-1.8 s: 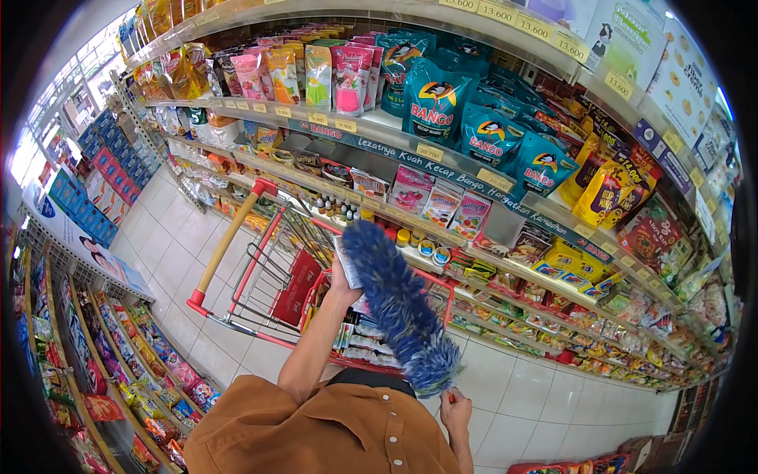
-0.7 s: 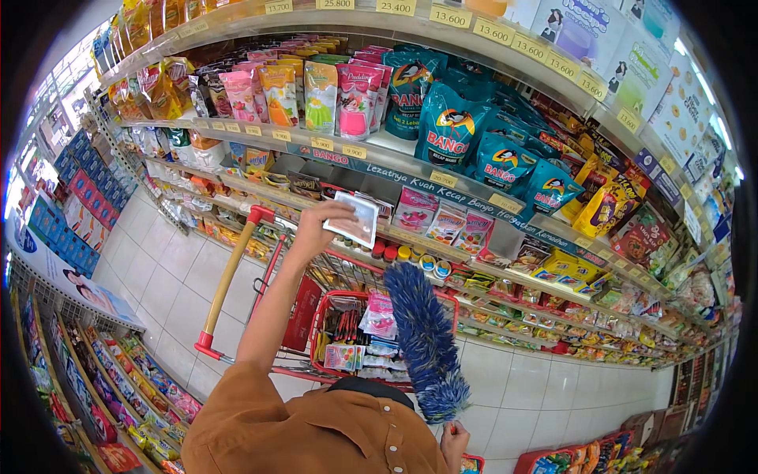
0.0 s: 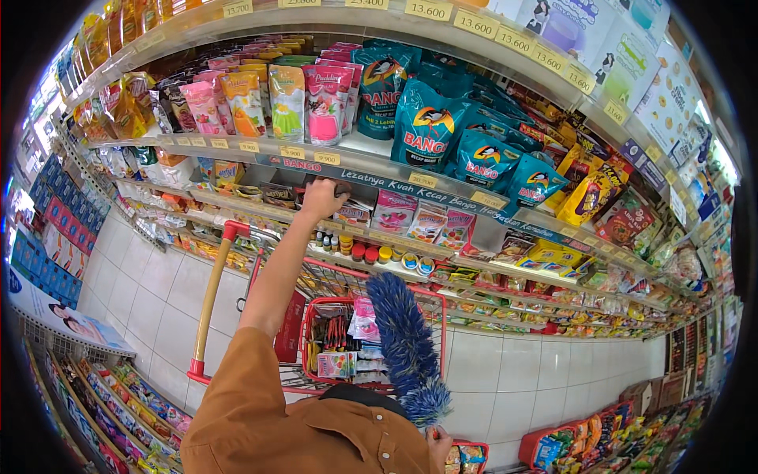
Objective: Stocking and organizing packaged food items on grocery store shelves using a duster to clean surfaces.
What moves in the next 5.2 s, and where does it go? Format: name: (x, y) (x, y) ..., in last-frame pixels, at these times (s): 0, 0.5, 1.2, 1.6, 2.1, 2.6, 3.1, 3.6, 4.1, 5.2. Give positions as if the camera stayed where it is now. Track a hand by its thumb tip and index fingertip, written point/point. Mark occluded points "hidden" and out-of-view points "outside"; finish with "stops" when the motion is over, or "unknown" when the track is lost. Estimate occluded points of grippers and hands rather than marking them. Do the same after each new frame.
blue fluffy duster: (406, 347) (401, 347) (405, 343) (408, 346) (412, 348) (419, 353) (453, 367) (458, 375) (464, 350) (437, 341)
white and brown jelly powder packet: (339, 190) hidden hidden hidden (354, 204) stops
white and brown jelly powder packet: hidden hidden hidden hidden hidden hidden hidden (331, 305) (363, 321) (367, 334)
left hand: (347, 196)/(345, 188) (363, 207)/(347, 203) (362, 216)/(358, 190) (367, 186)/(360, 177) (368, 216)/(358, 216) (372, 227)/(362, 217) (330, 313)/(330, 300) (321, 300)/(324, 298) (352, 309)/(348, 308) (365, 327)/(363, 325)
right hand: (430, 426)/(432, 434) (428, 427)/(428, 432) (431, 419)/(432, 427) (430, 423)/(430, 431) (430, 425)/(428, 429) (434, 431)/(433, 437) (441, 446)/(446, 445) (432, 452)/(439, 454) (442, 428)/(442, 430) (452, 415)/(452, 417)

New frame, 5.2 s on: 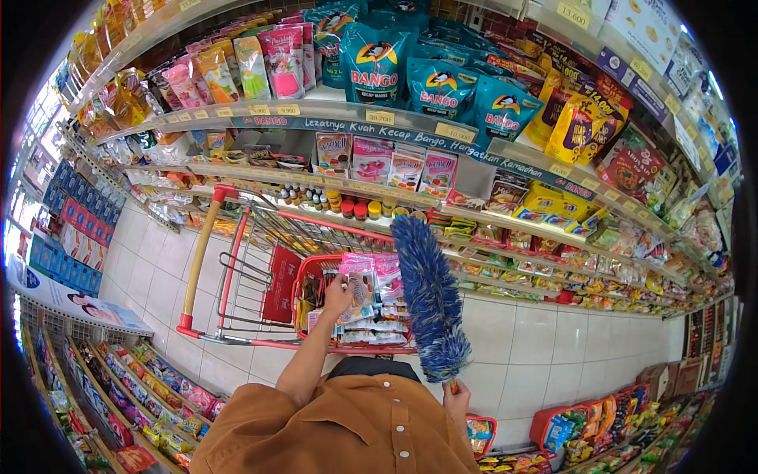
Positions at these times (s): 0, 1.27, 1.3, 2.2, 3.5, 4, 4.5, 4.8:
blue fluffy duster: (430, 299) (419, 298) (430, 294) (374, 298) (401, 315) (398, 313) (412, 317) (413, 319)
white and brown jelly powder packet: (355, 290) (353, 258) (357, 255) (312, 267) (325, 150) stops
left hand: (352, 283)/(351, 281) (339, 256)/(352, 245) (337, 255)/(351, 245) (304, 246)/(328, 237) (320, 151)/(329, 144) (326, 152)/(334, 133) (348, 179)/(328, 179) (347, 183)/(330, 175)
right hand: (445, 381)/(446, 383) (460, 376)/(464, 382) (461, 375)/(464, 381) (438, 375)/(445, 377) (417, 397)/(419, 404) (415, 394)/(419, 401) (419, 397)/(421, 402) (421, 399)/(422, 403)

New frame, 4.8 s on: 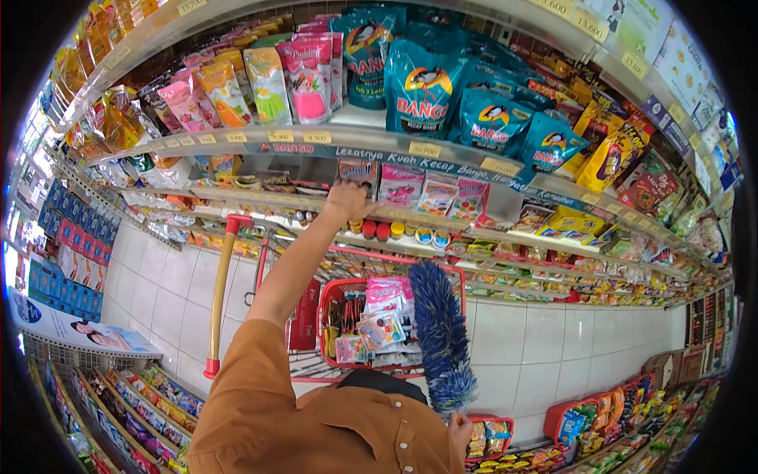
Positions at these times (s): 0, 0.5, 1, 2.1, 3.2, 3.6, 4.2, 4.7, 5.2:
blue fluffy duster: (442, 337) (457, 331) (457, 321) (433, 307) (418, 317) (455, 295) (414, 316) (408, 310) (475, 311)
white and brown jelly powder packet: (381, 329) (389, 328) (399, 323) (388, 292) (354, 296) (375, 288) (365, 303) (353, 296) (353, 229)
left hand: (379, 207)/(358, 197) (386, 346)/(378, 314) (399, 331)/(395, 319) (349, 281)/(390, 264) (324, 292)/(374, 267) (353, 278)/(368, 272) (357, 276)/(376, 268) (337, 270)/(363, 260) (330, 222)/(357, 209)
right hand: (452, 412)/(452, 416) (460, 408)/(458, 414) (471, 398)/(468, 404) (486, 381)/(489, 386) (487, 379)/(491, 380) (493, 372)/(496, 377) (478, 385)/(481, 385) (472, 384)/(476, 387) (479, 401)/(476, 410)

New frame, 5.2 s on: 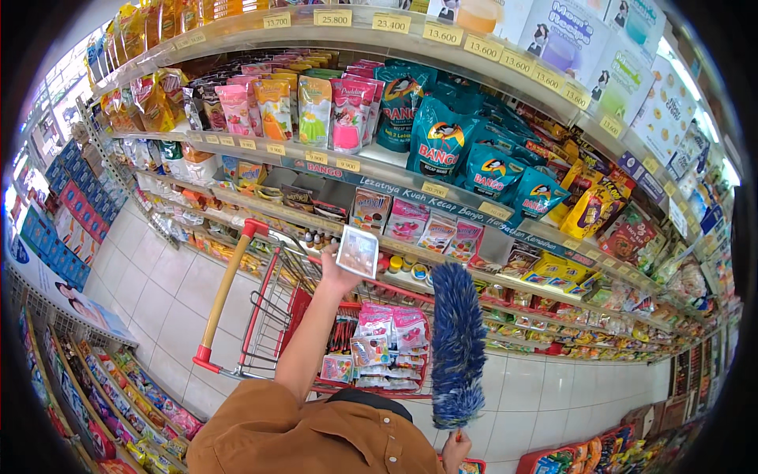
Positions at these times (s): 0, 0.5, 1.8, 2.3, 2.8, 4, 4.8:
blue fluffy duster: (457, 344) (432, 348) (439, 357) (443, 356) (408, 349) (387, 343) (425, 326)
white and brown jelly powder packet: (358, 251) (366, 208) stops
white and brown jelly powder packet: (370, 351) (370, 351) (367, 352) (365, 347) (363, 325) (334, 303) (354, 288)
left hand: (337, 242)/(363, 235) (347, 193)/(367, 199) (364, 338)/(346, 315) (361, 343)/(364, 341) (351, 321)/(364, 308) (311, 288)/(360, 285) (342, 280)/(344, 278)
right hand: (455, 428)/(452, 437) (426, 431)/(423, 438) (431, 435)/(428, 443) (441, 433)/(438, 440) (448, 419)/(450, 425) (443, 413)/(449, 418) (449, 403)/(451, 414)

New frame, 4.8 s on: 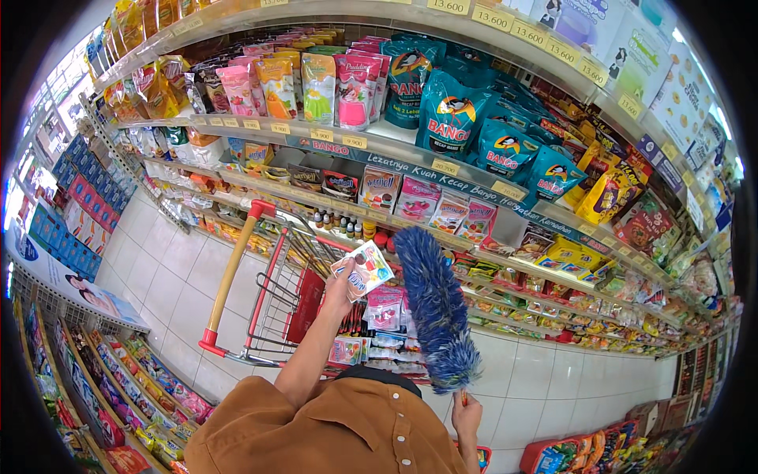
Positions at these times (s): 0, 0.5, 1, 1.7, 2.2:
blue fluffy duster: (436, 309) (409, 313) (397, 314) (415, 305) (453, 325)
white and brown jelly powder packet: (364, 269) (361, 268) (348, 265) (346, 259) (371, 193)
left hand: (351, 261)/(353, 259) (354, 255)/(375, 251) (343, 252)/(371, 250) (339, 250)/(362, 248) (366, 205)/(355, 187)
right hand: (458, 390)/(459, 401) (444, 393)/(447, 401) (440, 397)/(443, 399) (449, 398)/(450, 405) (456, 412)/(453, 420)

